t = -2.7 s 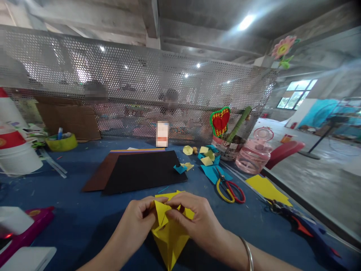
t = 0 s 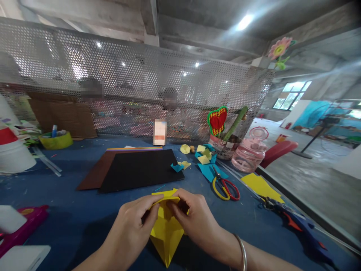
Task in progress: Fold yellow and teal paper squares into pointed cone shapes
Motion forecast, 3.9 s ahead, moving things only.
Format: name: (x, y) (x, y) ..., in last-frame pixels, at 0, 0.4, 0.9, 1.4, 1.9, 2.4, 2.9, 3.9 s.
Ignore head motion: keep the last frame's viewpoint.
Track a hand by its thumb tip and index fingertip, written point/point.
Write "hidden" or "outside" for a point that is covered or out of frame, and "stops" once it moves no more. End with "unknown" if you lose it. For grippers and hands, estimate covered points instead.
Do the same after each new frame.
yellow origami cone cup: (166, 199) (167, 209) (167, 208) (156, 195) (152, 199) (152, 200) (152, 198) (157, 203)
left hand: (158, 204)/(165, 200) (144, 216)/(154, 212) (148, 214)/(156, 208) (151, 197)/(151, 198) (148, 201)/(148, 198) (148, 202)/(149, 200) (149, 201)/(150, 200) (153, 203)/(158, 207)
right hand: (172, 203)/(168, 207) (179, 202)/(175, 205) (176, 209)/(178, 210) (183, 185)/(178, 180) (188, 167)/(186, 167) (193, 168)/(191, 170) (194, 168)/(191, 170) (168, 211)/(162, 207)

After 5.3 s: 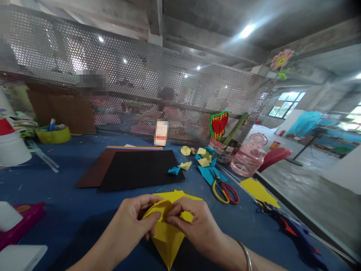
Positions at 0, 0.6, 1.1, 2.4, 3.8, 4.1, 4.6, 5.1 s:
yellow origami cone cup: (160, 209) (165, 203) (169, 205) (164, 203) (165, 205) (167, 208) (173, 203) (166, 210)
left hand: (163, 212)/(164, 202) (172, 217)/(171, 207) (169, 221)/(176, 212) (167, 207)/(158, 213) (168, 216)/(162, 220) (167, 220)/(161, 220) (170, 215)/(163, 224) (157, 218)/(157, 222)
right hand: (166, 218)/(169, 223) (168, 210)/(181, 203) (164, 219)/(174, 201) (175, 221)/(169, 223) (166, 216)/(171, 221) (173, 215)/(182, 212) (170, 210)/(181, 200) (168, 221)/(171, 201)

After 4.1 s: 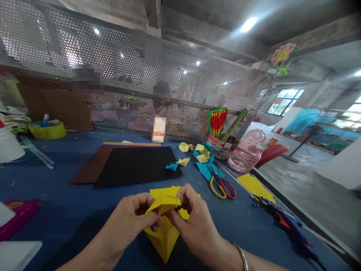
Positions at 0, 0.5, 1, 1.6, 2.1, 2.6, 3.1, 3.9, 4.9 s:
yellow origami cone cup: (164, 203) (170, 199) (163, 206) (160, 210) (153, 209) (155, 211) (156, 213) (157, 217) (166, 202)
left hand: (163, 215)/(158, 215) (167, 210)/(160, 219) (154, 213)/(154, 217) (169, 206)/(164, 200) (167, 205)/(159, 211) (167, 208)/(159, 214) (165, 207)/(159, 208) (154, 222)/(162, 216) (163, 205)/(167, 204)
right hand: (170, 210)/(179, 207) (167, 205)/(178, 196) (165, 216)/(168, 196) (169, 211)/(173, 206) (165, 222)/(159, 223) (168, 224)/(160, 231) (171, 217)/(162, 224) (166, 223)/(165, 217) (166, 209)/(164, 217)

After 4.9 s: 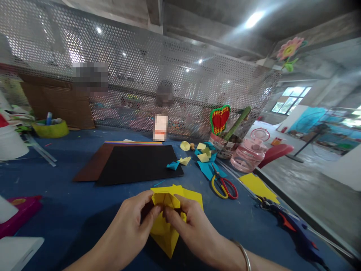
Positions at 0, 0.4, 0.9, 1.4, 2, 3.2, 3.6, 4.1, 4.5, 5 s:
yellow origami cone cup: (166, 201) (164, 210) (164, 214) (170, 193) (168, 194) (172, 199) (171, 199) (169, 193) (182, 177) (184, 176)
left hand: (163, 204)/(167, 203) (159, 216)/(161, 224) (148, 209)/(160, 210) (161, 199)/(160, 209) (160, 194)/(155, 197) (160, 202)/(174, 191) (163, 201)/(172, 195) (164, 193)/(164, 188) (155, 197)/(157, 195) (159, 205)/(161, 199)
right hand: (166, 208)/(164, 217) (170, 220)/(177, 226) (179, 208)/(176, 217) (175, 198)/(175, 209) (173, 200)/(175, 218) unknown

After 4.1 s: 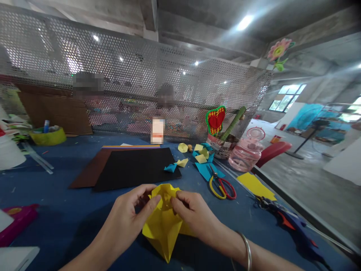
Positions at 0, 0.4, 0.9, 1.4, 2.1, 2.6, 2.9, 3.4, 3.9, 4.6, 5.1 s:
yellow origami cone cup: (165, 196) (179, 179) (180, 178) (186, 175) (189, 177) (192, 180) stops
teal origami cone cup: (170, 167) (170, 167) (170, 167) (170, 167) (167, 169) (153, 196) (154, 194) (154, 195) (155, 196) (156, 195) (160, 187)
left hand: (159, 196)/(160, 191) (152, 200)/(153, 198) (156, 208)/(158, 202) (158, 217)/(159, 207) (153, 199)/(155, 197) (154, 191)/(153, 198) (153, 189)/(152, 200) (153, 189)/(152, 200) (152, 190)/(154, 188) (153, 190)/(155, 187) (157, 196)/(156, 184)
right hand: (173, 197)/(179, 212) (185, 182)/(189, 193) (187, 180)/(192, 191) (193, 176)/(198, 186) (174, 173)/(168, 173) (169, 200)/(157, 197) (166, 198)/(162, 199) (166, 202)/(165, 197) (165, 204)/(165, 199) (166, 203)/(165, 197) (172, 195)/(166, 189)

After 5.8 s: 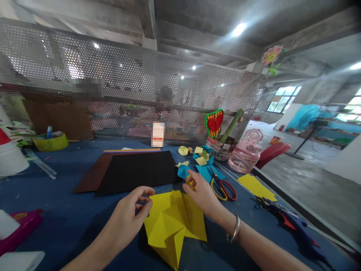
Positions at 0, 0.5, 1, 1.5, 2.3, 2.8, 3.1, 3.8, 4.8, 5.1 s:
creased yellow paper square: (166, 230) (166, 229) (166, 211) (162, 198) (158, 198) (162, 199) (163, 200) (164, 199) (167, 203) (168, 205)
left hand: (154, 199)/(155, 195) (153, 208)/(145, 213) (153, 199)/(149, 193) (161, 206)/(160, 212) (159, 201)/(160, 201) (164, 206)/(162, 201) (162, 207)/(161, 203) (159, 199)/(157, 194) (155, 193)/(156, 198) (156, 199)/(157, 201)
right hand: (186, 184)/(184, 173) (176, 195)/(183, 202) (180, 198)/(187, 204) (174, 195)/(178, 198) (175, 197)/(169, 191) (163, 211)/(165, 207) (168, 208)/(169, 205) (164, 210)/(164, 209) (165, 211)/(161, 208) (164, 214)/(160, 209)

